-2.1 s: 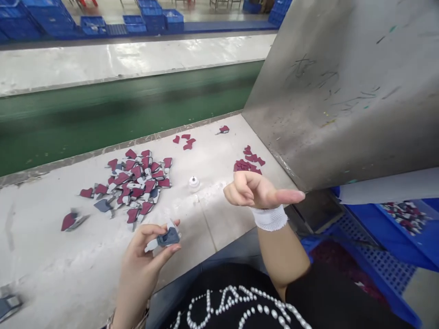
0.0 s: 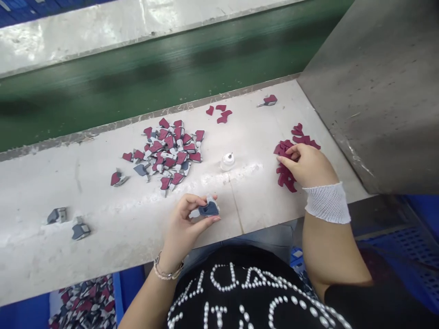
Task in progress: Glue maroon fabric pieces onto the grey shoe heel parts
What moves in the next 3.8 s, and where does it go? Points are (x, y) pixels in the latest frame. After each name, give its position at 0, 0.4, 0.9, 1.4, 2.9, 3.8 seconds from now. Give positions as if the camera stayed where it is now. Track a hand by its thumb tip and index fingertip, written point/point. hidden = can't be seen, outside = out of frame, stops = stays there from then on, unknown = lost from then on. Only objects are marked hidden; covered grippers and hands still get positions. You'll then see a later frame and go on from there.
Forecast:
grey shoe heel part: (207, 209) (209, 206) (210, 203) (211, 208) (215, 207) (214, 221)
maroon fabric piece: hidden (259, 182) (211, 208) (215, 207) (217, 210) hidden
left hand: (218, 216)/(202, 207) (222, 216)/(205, 205) (218, 211)/(209, 202) (224, 215)/(213, 204) (220, 221)/(213, 205) (219, 232)/(220, 219)
right hand: (278, 158)/(287, 158) (250, 182)/(260, 182) (212, 210)/(222, 210) (211, 206)/(226, 208) (221, 211)/(211, 203) (219, 221)/(204, 223)

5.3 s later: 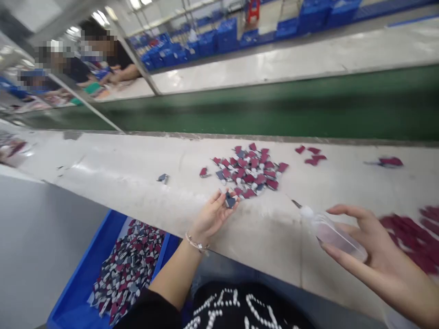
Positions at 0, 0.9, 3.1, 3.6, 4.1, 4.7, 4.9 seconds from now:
grey shoe heel part: (230, 199) (295, 233) (289, 234) (291, 236) stops
clear glue bottle with needle tip: (334, 237) hidden (373, 272) hidden hidden (362, 267) (366, 272)
left hand: (226, 191)/(230, 194) (293, 248)/(291, 231) (284, 249)/(284, 229) (286, 250)/(288, 231) (290, 253)/(292, 233) stops

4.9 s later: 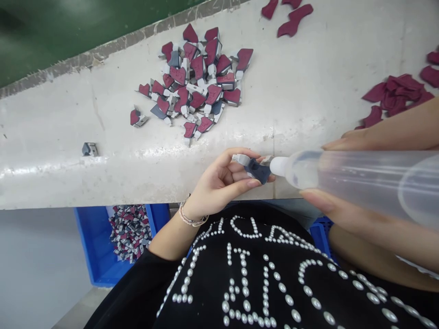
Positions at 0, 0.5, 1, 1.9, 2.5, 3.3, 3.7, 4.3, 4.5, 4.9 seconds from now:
grey shoe heel part: (255, 169) (248, 164) (233, 162) (241, 169) (259, 160) (252, 155) (256, 159) (260, 165) (258, 165) (252, 163)
clear glue bottle with needle tip: (364, 180) (366, 178) (305, 149) (260, 127) stops
maroon fabric piece: hidden hidden hidden hidden (304, 172) (254, 159) (257, 163) (261, 172) (261, 173) (253, 168)
left hand: (259, 183)/(259, 157) (250, 178)/(248, 153) (240, 172)/(232, 155) (256, 174)/(234, 167) (267, 173)/(247, 164) (256, 169)/(248, 157) (260, 176)/(253, 162) (263, 179)/(258, 167) (263, 182)/(260, 170) (255, 181)/(248, 162)
right hand: (311, 188)/(323, 172) (324, 193)/(342, 165) unknown

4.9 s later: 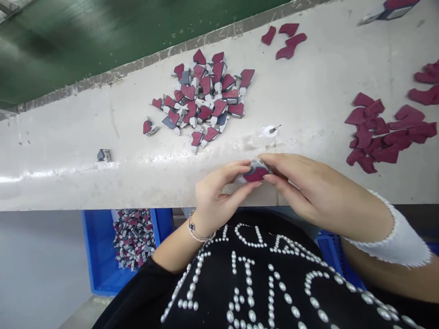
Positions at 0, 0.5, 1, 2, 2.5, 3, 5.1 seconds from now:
grey shoe heel part: (255, 170) (254, 188) (250, 188) (254, 188) (256, 204) (295, 111) (258, 103)
grey shoe heel part: (104, 154) (104, 154) (104, 154) (104, 154) (104, 154) (104, 154) (263, 181)
clear glue bottle with needle tip: (263, 137) (263, 137) (263, 137) (263, 137) (263, 137) (263, 137) (404, 173)
maroon fabric piece: (256, 175) hidden hidden (252, 196) (279, 146) (300, 108) (259, 98)
left hand: (258, 187)/(252, 169) (263, 202)/(249, 196) (263, 197)/(249, 197) (263, 208)/(253, 199) (264, 217)/(243, 208) (119, 152)/(121, 149) (269, 189)/(275, 169)
right hand: (268, 175)/(255, 170) (272, 194)/(241, 186) (254, 190)/(256, 197) (262, 199)/(245, 191) (255, 212)/(245, 205) (306, 94)/(295, 100) (354, 200)/(361, 165)

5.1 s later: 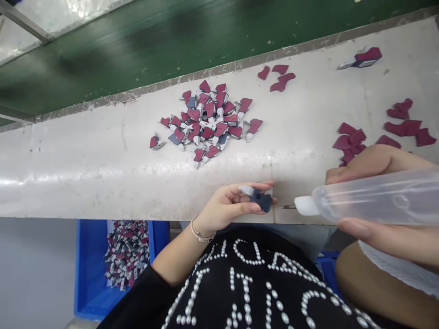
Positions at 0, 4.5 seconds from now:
grey shoe heel part: (259, 198) (246, 211)
left hand: (264, 207)/(269, 188) (245, 225)/(233, 203)

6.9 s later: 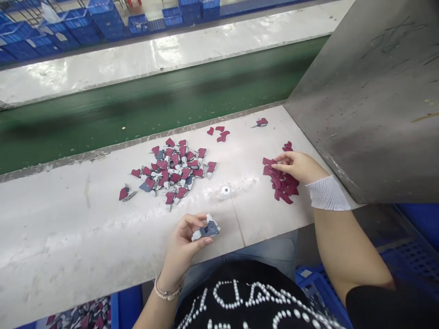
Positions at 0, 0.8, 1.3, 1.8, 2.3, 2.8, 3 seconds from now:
grey shoe heel part: (207, 229) (220, 220) (215, 220) (219, 222) (220, 225) (221, 230) (218, 229)
maroon fabric piece: hidden (236, 239) (221, 235) (220, 226) (224, 226) (224, 231) (221, 231)
left hand: (212, 238)/(201, 229) (227, 228)/(217, 221) (221, 226)/(213, 220) (227, 229)/(219, 223) (230, 235)/(221, 225) (230, 238)/(222, 228) (226, 237)/(219, 229)
right hand: (271, 164)/(277, 164) (242, 237)/(233, 235) (223, 230)/(224, 233) (218, 223)/(231, 228) (220, 220)/(229, 223) (220, 223)/(227, 229) (220, 225)/(221, 227)

